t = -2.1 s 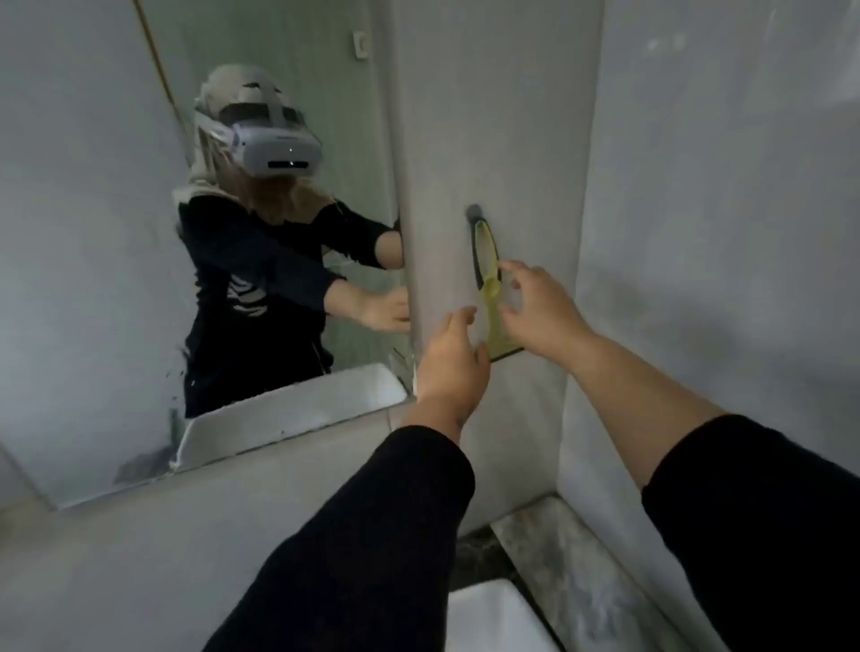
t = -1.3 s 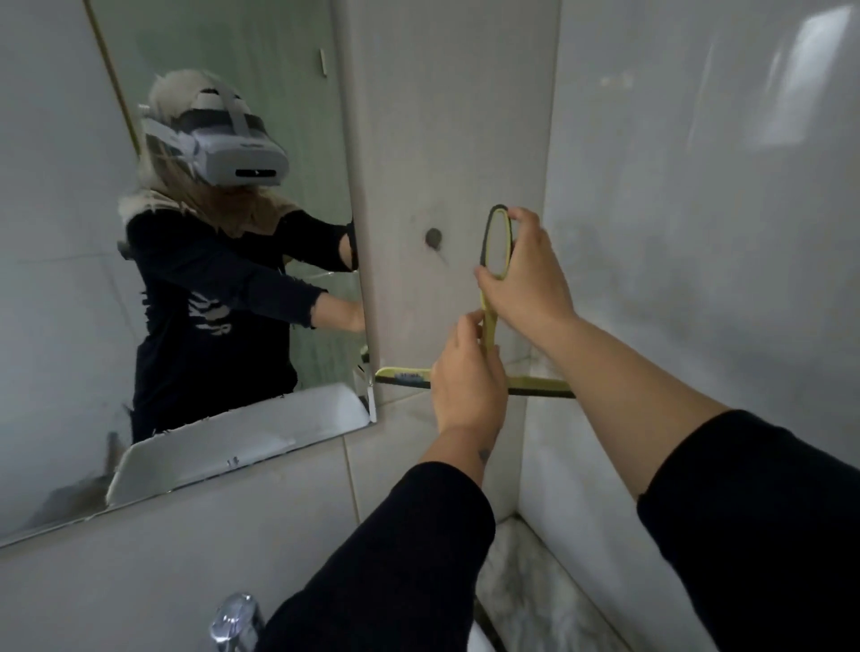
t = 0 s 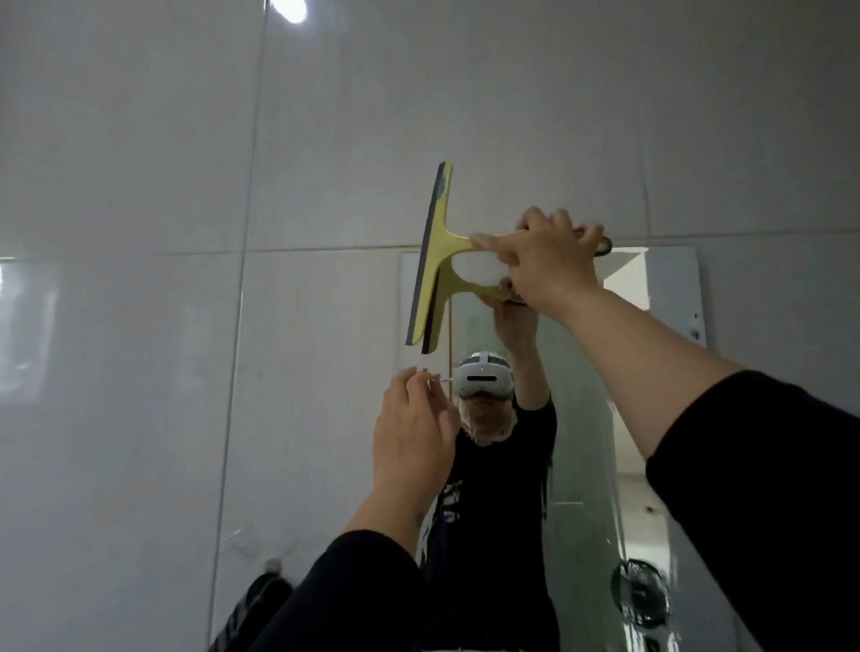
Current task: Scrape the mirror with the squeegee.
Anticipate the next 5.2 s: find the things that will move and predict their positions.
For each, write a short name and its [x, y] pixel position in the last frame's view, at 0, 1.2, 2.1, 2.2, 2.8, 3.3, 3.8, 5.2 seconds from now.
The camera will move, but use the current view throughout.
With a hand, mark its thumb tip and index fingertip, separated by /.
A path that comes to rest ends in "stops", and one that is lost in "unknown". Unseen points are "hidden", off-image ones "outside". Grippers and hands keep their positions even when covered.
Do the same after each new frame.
yellow-green squeegee: [464, 243] [656, 275] [568, 344] [538, 345] [507, 363] [635, 362] [680, 404] [576, 462]
left hand: [447, 406]/[431, 372] [452, 456]/[427, 388] [476, 450]/[432, 390] [471, 442]/[425, 384] [440, 452]/[402, 393] [465, 469]/[432, 412] [464, 478]/[434, 415] [426, 494]/[423, 420]
right hand: [512, 249]/[469, 230] [720, 295]/[667, 259] [555, 372]/[575, 336] [528, 371]/[544, 333] [541, 391]/[502, 357] [683, 397]/[632, 356] [691, 454]/[675, 397] [621, 493]/[570, 458]

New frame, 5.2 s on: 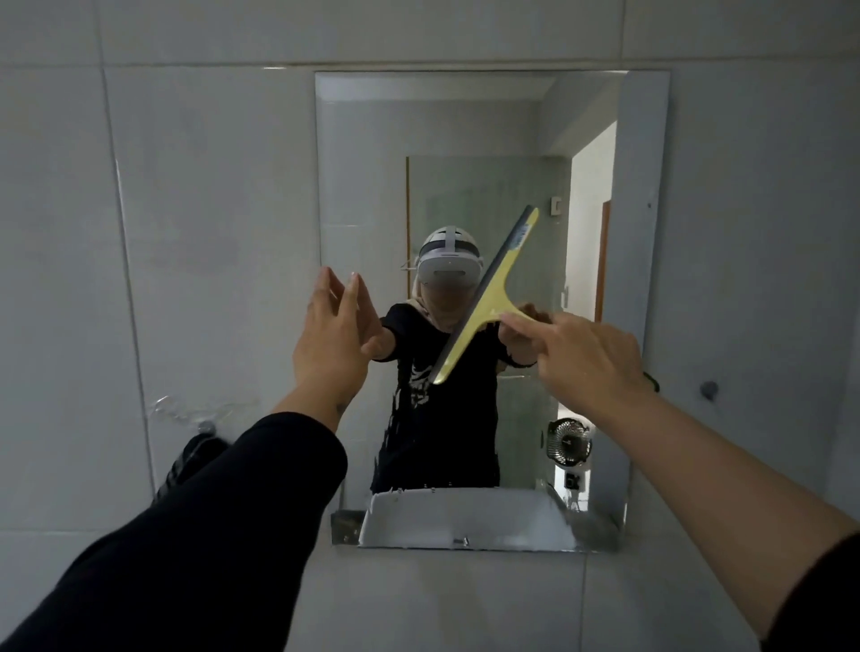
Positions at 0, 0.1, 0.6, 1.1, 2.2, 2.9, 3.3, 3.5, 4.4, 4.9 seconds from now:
yellow-green squeegee: [501, 307] [520, 304] [555, 319] [542, 366] [448, 402] [557, 408] [569, 436] [557, 448] [397, 505] [436, 505]
left hand: [355, 346]/[348, 272] [351, 348]/[347, 271] [357, 351]/[347, 274] [367, 341]/[349, 274] [358, 350]/[352, 274] [407, 391]/[393, 331] [404, 395]/[391, 333] [404, 395]/[390, 331] [406, 394]/[392, 330] [407, 402]/[393, 344]
right hand: [540, 333]/[495, 303] [554, 329]/[518, 302] [576, 359]/[555, 316] [534, 407]/[540, 361] [494, 429]/[445, 389] [588, 443]/[552, 402] [577, 479]/[565, 435] [556, 489]/[557, 445] [423, 553]/[398, 496] [476, 535]/[432, 489]

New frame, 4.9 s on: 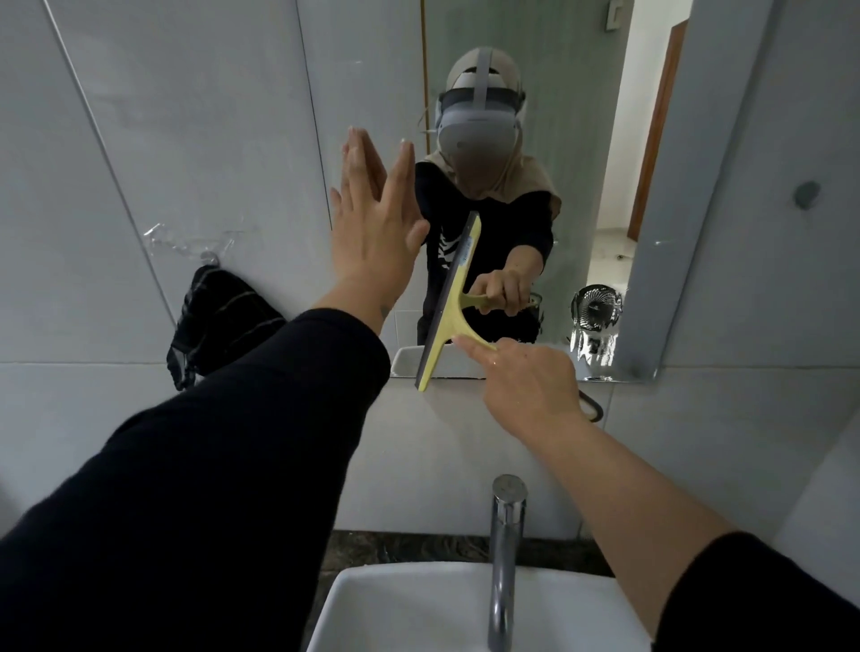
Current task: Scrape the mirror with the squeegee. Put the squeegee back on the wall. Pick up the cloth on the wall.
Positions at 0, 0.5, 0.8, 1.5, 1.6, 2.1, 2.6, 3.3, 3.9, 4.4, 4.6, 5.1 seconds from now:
yellow-green squeegee: [458, 328] [543, 324] [595, 327] [644, 382] [644, 415] [727, 459] outside [838, 291] [800, 298] [808, 289] stops
left hand: [423, 219]/[402, 141] [475, 298]/[480, 226] [485, 309]/[495, 234] [490, 312]/[496, 235] [490, 312]/[496, 235] [618, 380]/[635, 311] [777, 437]/[859, 387] [774, 389]/[811, 299] [748, 392]/[774, 311] [600, 348]/[614, 335] [460, 345]/[470, 328] [187, 335]/[193, 306]
right hand: [501, 355]/[453, 313] [586, 357]/[534, 310] [630, 366]/[585, 317] [650, 420]/[628, 378] [653, 447]/[629, 405] [741, 489]/[728, 463] outside [789, 237]/[834, 177] [763, 256]/[808, 204] [619, 278]/[613, 251] [497, 296]/[492, 274] [245, 315]/[244, 293]

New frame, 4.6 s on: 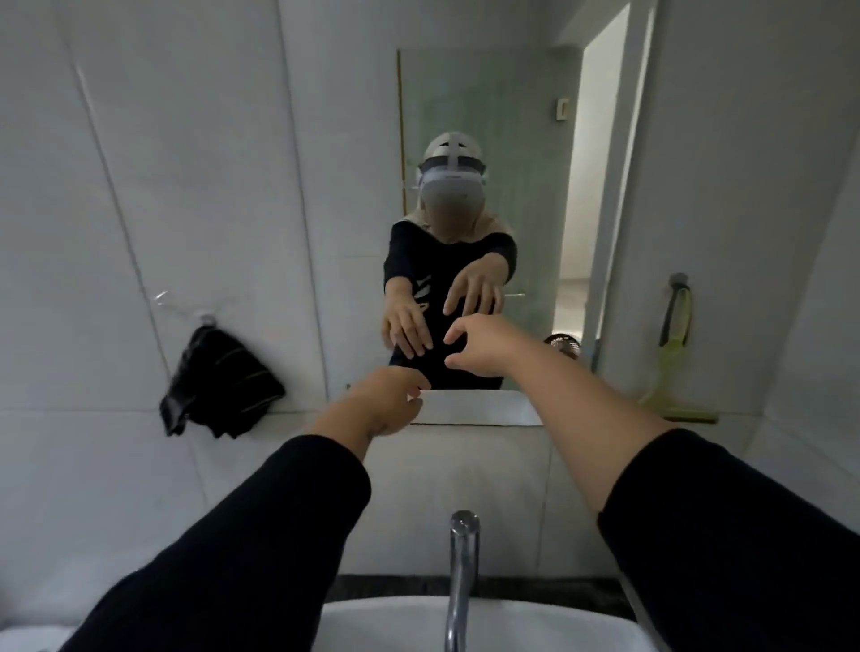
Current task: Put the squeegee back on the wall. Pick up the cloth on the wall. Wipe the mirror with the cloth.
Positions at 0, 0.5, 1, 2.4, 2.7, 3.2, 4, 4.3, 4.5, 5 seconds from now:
black striped cloth: [219, 383] [219, 383] [212, 386] outside outside outside [566, 76] [464, 48] [401, 46] [342, 135]
left hand: [417, 397]/[427, 382] [186, 389]/[192, 363] [199, 368]/[199, 356] [366, 168]/[300, 98] [363, 165]/[295, 94] [366, 167]/[294, 92] [368, 171]/[296, 93] [366, 169]/[297, 95] [354, 169]/[293, 99] [340, 252]/[274, 203]
right hand: [445, 359]/[443, 340] [238, 372]/[237, 352] [206, 354]/[208, 328] outside outside outside [531, 29]/outside [412, 12]/outside [338, 17]/outside [280, 153]/[274, 83]

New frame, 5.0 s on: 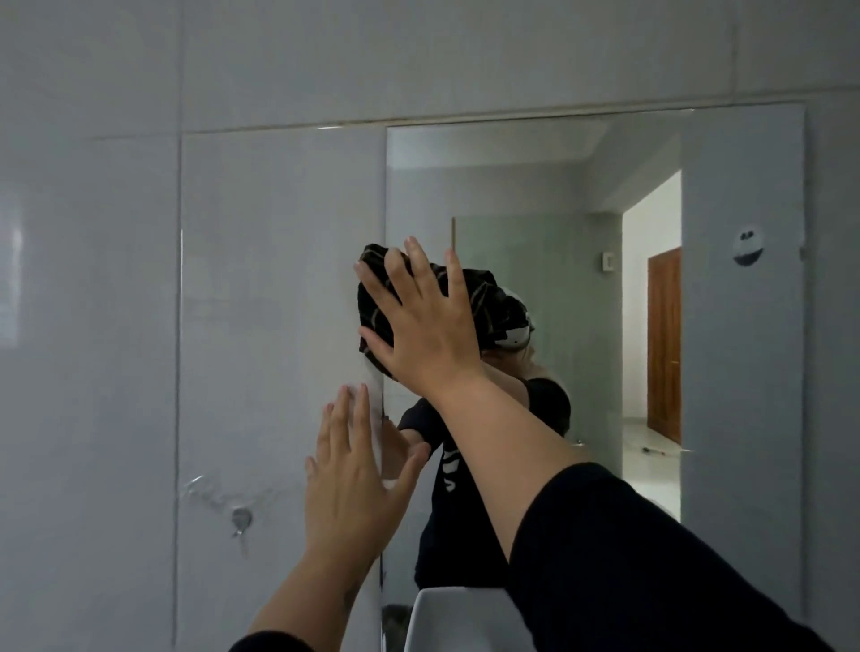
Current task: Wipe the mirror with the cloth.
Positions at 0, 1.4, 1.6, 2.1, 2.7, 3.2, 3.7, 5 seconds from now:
black striped cloth: [433, 307] [775, 386] [771, 428] [619, 422] [434, 463] [567, 519] [744, 543] [440, 638]
left hand: [424, 443]/[351, 382] [418, 460]/[374, 382] [419, 459]/[376, 381] [422, 460]/[378, 383] [400, 541]/[344, 468] [440, 570]/[387, 476] [449, 576]/[389, 481] outside/[343, 618]
right hand: [366, 326]/[370, 259] [729, 349]/[777, 303] [728, 389]/[773, 351] [545, 399]/[575, 345] [371, 487]/[366, 419] [493, 532]/[483, 461] [675, 516]/[709, 456] outside/[375, 590]

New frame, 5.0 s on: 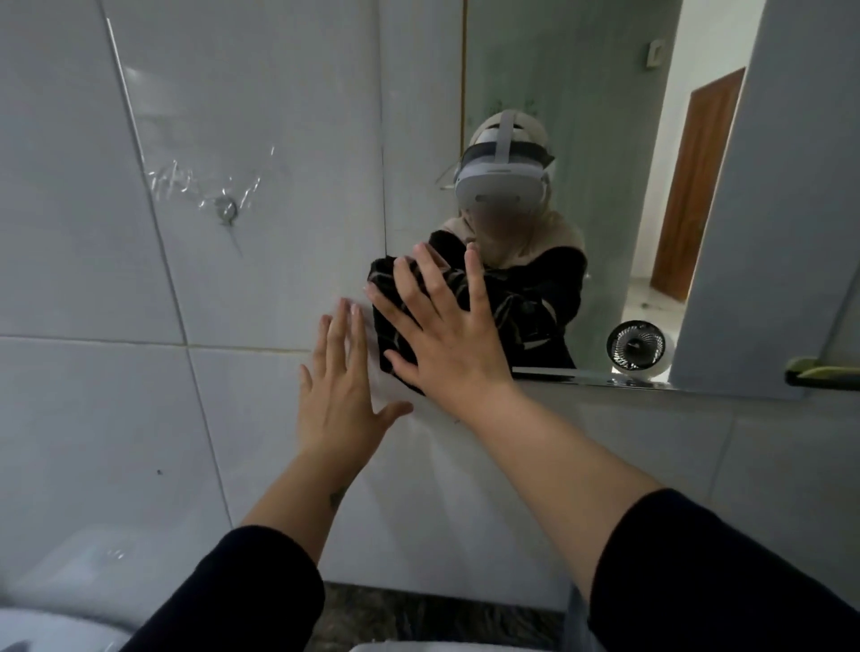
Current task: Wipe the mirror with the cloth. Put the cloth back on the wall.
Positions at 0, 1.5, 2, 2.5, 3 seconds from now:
black striped cloth: [450, 320] [789, 430] [576, 355] [200, 280] [222, 292]
left hand: [414, 398]/[349, 303] [573, 429]/[552, 341] [475, 260]/[495, 225] [143, 204]/[183, 193] [191, 261]/[213, 231]
right hand: [392, 346]/[380, 273] [782, 447]/[787, 365] [518, 279]/[509, 226] [212, 178]/[201, 174] [240, 238]/[228, 216]

